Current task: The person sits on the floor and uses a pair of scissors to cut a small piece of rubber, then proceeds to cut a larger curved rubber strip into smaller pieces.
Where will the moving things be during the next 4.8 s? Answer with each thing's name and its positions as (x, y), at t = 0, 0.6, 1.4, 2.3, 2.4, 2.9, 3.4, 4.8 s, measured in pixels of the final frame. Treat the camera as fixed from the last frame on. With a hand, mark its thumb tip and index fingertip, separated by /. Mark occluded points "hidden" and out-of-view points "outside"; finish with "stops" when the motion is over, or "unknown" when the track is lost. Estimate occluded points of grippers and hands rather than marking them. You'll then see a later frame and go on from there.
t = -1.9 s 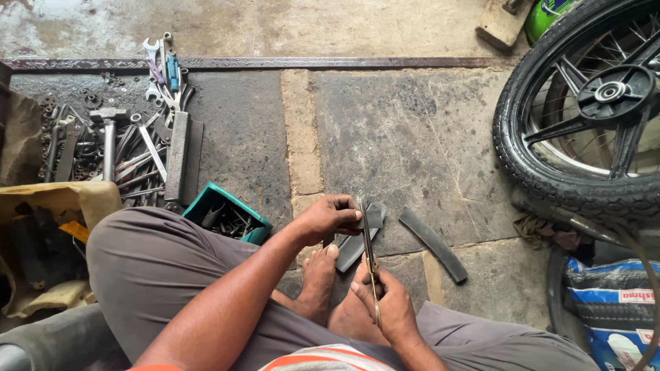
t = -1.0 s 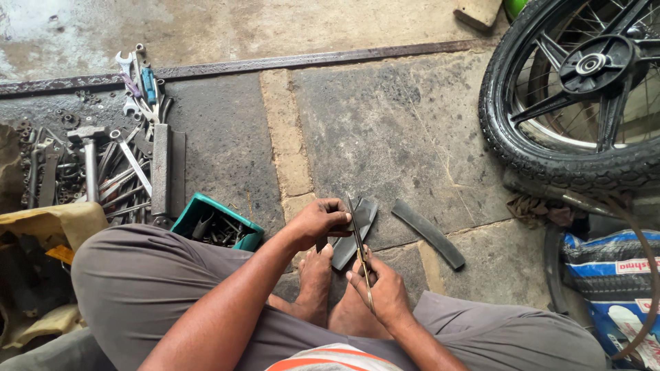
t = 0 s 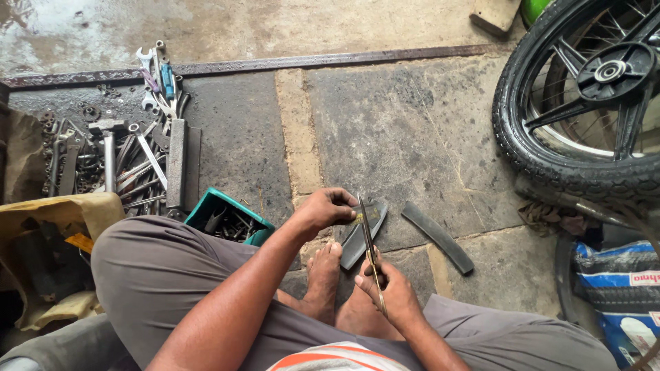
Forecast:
metal scissors with brass handles: (370, 250) (369, 251) (370, 256) (392, 248) (385, 250) (369, 254) stops
small black rubber piece: (351, 216) (349, 217) (346, 221) (336, 205) (342, 199) (353, 218) stops
left hand: (353, 213)/(356, 207) (356, 210)/(355, 212) (355, 213)/(355, 214) (338, 200)/(339, 190) (343, 202)/(343, 185) (356, 217)/(354, 213) stops
right hand: (357, 279)/(367, 275) (356, 280)/(366, 277) (357, 282)/(368, 280) (373, 267)/(379, 271) (368, 270)/(372, 272) (355, 279)/(368, 274) stops

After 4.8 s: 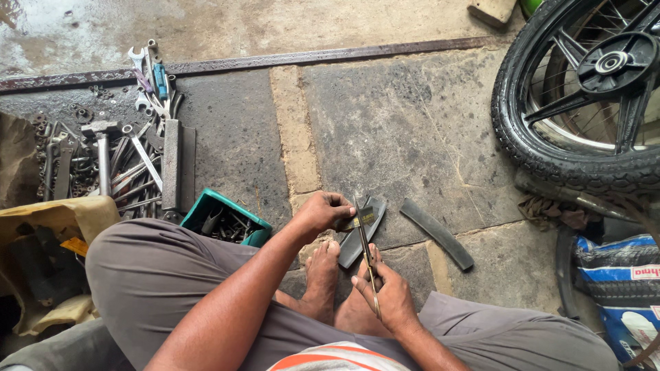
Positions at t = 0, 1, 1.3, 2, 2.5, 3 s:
metal scissors with brass handles: (367, 255) (396, 239) (402, 238) (382, 234) (375, 227) (374, 228)
small black rubber piece: (349, 220) (358, 197) (351, 197) (355, 197) stops
left hand: (354, 210)/(352, 215) (355, 206)/(351, 200) (356, 200)/(351, 193) (359, 191)/(361, 193) stops
right hand: (354, 281)/(367, 278) (380, 262)/(396, 258) (383, 259)/(400, 259) (373, 260)/(394, 247) (359, 253)/(381, 246) (360, 252)/(378, 252)

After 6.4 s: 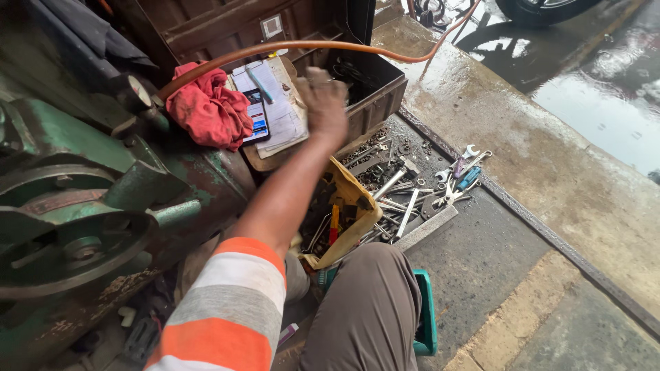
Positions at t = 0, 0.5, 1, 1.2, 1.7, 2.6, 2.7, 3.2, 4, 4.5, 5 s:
small rubber patch with yellow edge mark: hidden hidden hidden (535, 364) (555, 368) outside outside outside outside outside outside
left hand: (332, 102)/(338, 80) outside outside outside outside outside outside outside outside outside outside

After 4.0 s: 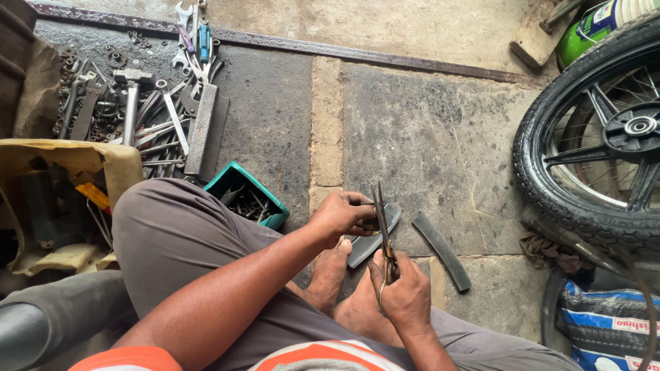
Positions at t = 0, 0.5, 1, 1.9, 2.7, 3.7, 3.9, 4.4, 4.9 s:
metal scissors with brass handles: (386, 242) (402, 241) (392, 239) (411, 253) (390, 244) (408, 248) (395, 245) (412, 251) (397, 239)
small rubber patch with yellow edge mark: (370, 214) (367, 209) (372, 215) (373, 204) (372, 212) (378, 211) (373, 220) (370, 218) (356, 188)
left hand: (375, 210)/(375, 210) (375, 204)/(376, 205) (376, 207)/(377, 210) (375, 206)/(375, 199) (377, 204)/(379, 206) (380, 208)/(380, 210) (379, 213)/(380, 216) (382, 232)/(385, 231) (363, 194)/(357, 184)
right hand: (370, 264)/(387, 257) (380, 258)/(397, 261) (379, 258)/(395, 252) (395, 276)/(412, 266) (374, 265)/(391, 259) (385, 263)/(404, 259) (383, 264)/(400, 255) (422, 272)/(430, 263) (380, 262)/(400, 254)

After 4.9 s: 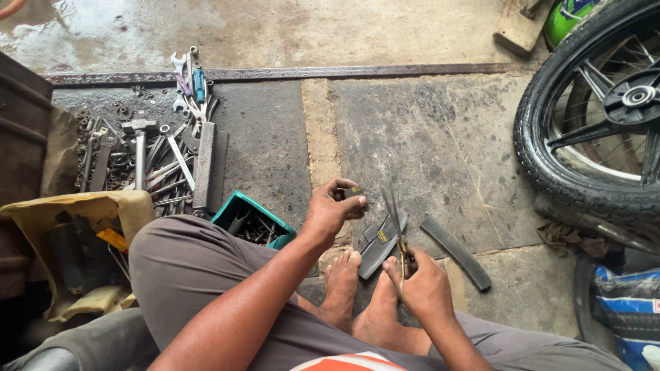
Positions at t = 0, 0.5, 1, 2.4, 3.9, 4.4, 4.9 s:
metal scissors with brass handles: (400, 240) (374, 231) (371, 230) (368, 230) (409, 197) (355, 202) (369, 206)
small rubber patch with yellow edge mark: (354, 194) (344, 186) (348, 192) (347, 194) (331, 171) (326, 178) (328, 179)
left hand: (361, 199)/(355, 189) (355, 192)/(348, 182) (355, 193)/(349, 185) (349, 184)/(351, 186) (343, 179)/(341, 175) (333, 176)/(335, 176) (339, 185)/(341, 185)
right hand: (385, 265)/(405, 255) (364, 259)/(382, 243) (356, 256)/(377, 242) (354, 257)/(373, 246) (397, 228)/(412, 213) (346, 230)/(364, 212) (370, 225)/(378, 215)

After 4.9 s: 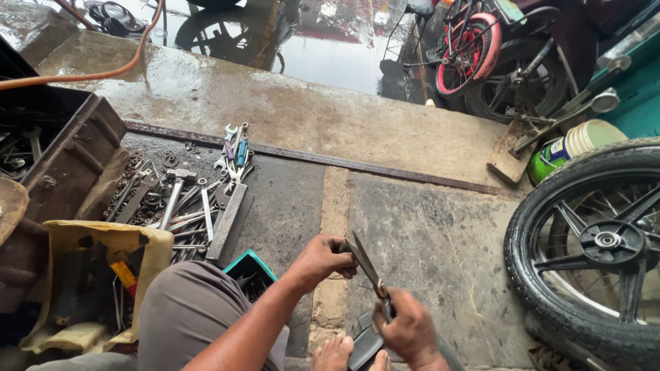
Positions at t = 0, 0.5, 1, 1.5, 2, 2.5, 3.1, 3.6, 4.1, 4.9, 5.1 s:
metal scissors with brass handles: (377, 283) (396, 289) (413, 294) (427, 308) (397, 285) (388, 281) (379, 281) (372, 274) (371, 273) (395, 277) (404, 275)
small rubber patch with yellow edge mark: (346, 250) (244, 213) hidden hidden hidden hidden hidden hidden hidden hidden hidden
small dark rubber patch: hidden hidden hidden (378, 303) (366, 282) (351, 254) (356, 240) (354, 240) (355, 239) (360, 240) (363, 234)
left hand: (355, 257)/(357, 257) (243, 222)/(239, 217) (129, 210)/(116, 202) (371, 316)/(376, 315) (367, 302)/(369, 300) (359, 260)/(359, 249) (360, 235)/(363, 236) (360, 235)/(362, 235) (362, 235)/(362, 237) stops
right hand: (377, 301)/(385, 293) (387, 299)/(400, 291) (403, 314)/(418, 309) (419, 329)/(436, 329) (398, 300)/(412, 300) (384, 302)/(399, 297) (367, 310)/(387, 296) (358, 299)/(379, 292) (354, 295)/(375, 292) (375, 294)/(391, 295) (384, 294)/(401, 294)

